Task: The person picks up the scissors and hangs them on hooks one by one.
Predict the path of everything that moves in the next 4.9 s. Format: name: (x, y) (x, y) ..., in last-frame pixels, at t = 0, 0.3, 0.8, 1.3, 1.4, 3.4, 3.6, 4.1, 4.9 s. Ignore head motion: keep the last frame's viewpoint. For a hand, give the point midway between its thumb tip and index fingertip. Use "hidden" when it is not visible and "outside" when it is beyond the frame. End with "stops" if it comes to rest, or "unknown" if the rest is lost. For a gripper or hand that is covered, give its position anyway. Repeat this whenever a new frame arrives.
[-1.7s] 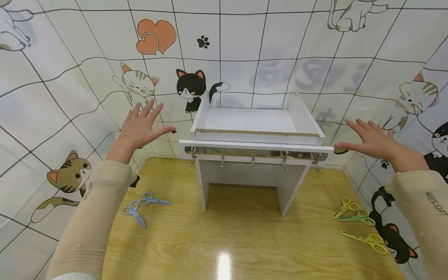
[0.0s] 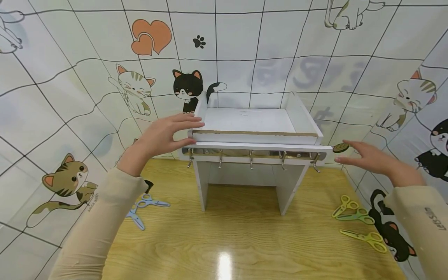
yellow safety scissors: (366, 239) (366, 239) (366, 239) (366, 239) (366, 239) (363, 233) (362, 232) (363, 232) (358, 234)
right hand: (343, 149) (342, 153) (339, 161) (344, 175) (346, 178) (366, 235) (365, 237) (368, 242) (364, 244)

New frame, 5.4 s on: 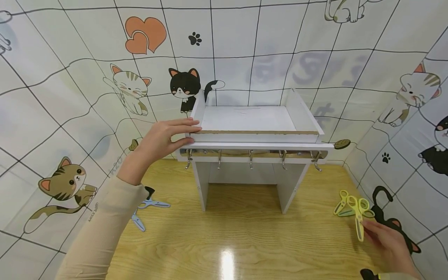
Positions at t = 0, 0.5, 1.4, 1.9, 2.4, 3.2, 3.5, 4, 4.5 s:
yellow safety scissors: (358, 215) (355, 192) (340, 181) (323, 182) (318, 185) (315, 186) (314, 186) (312, 180) (308, 178)
right hand: (365, 221) (361, 200) (347, 189) (334, 192) (329, 193) (325, 193) (324, 192) (325, 188) (333, 187)

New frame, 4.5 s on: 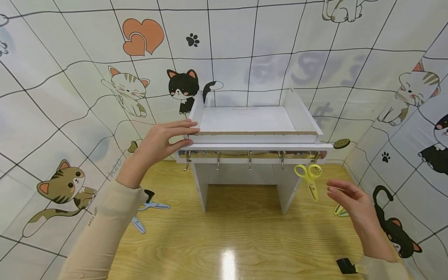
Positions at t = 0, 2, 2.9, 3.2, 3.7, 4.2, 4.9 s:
green safety scissors: (344, 214) (344, 214) (353, 206) (355, 204) (352, 205) (352, 204) (347, 175)
right hand: (332, 187) (356, 212) unknown

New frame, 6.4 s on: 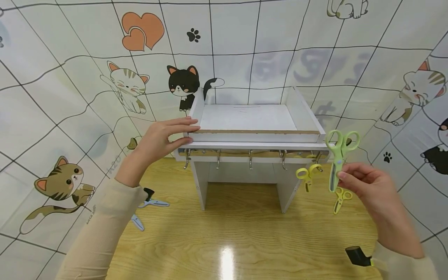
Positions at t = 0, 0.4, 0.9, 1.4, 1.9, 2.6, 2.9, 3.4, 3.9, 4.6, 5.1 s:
green safety scissors: (339, 157) (317, 165) (294, 175) (284, 180) (282, 181) (280, 185) (278, 182) (278, 175) stops
right hand: (342, 174) (323, 180) (301, 189) (293, 193) (290, 193) (289, 196) (289, 199) (298, 204) (315, 211) (341, 203) (349, 201)

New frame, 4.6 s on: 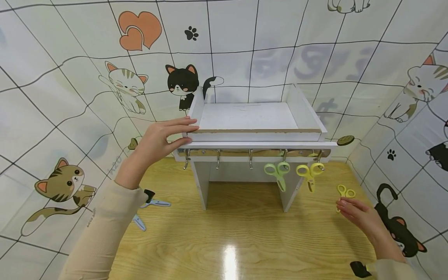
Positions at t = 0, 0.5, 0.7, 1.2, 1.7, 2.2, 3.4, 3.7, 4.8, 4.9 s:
yellow safety scissors: (344, 194) (344, 194) (344, 194) (344, 194) (345, 196) (343, 199) (351, 169) (354, 154) (317, 153) (303, 158)
right hand: (344, 202) (352, 200) (350, 202) (344, 207) (346, 208) (344, 211) (352, 182) (356, 169) (325, 173) (313, 178)

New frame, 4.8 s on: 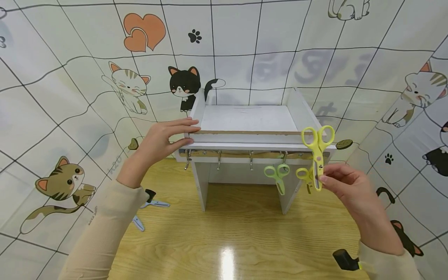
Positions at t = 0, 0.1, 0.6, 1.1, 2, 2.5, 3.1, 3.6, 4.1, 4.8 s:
yellow safety scissors: (318, 154) (304, 159) (270, 176) (254, 181) (253, 182) (250, 177) stops
right hand: (324, 175) (312, 179) (281, 194) (267, 197) (270, 196) (286, 183) (323, 146) (321, 143) stops

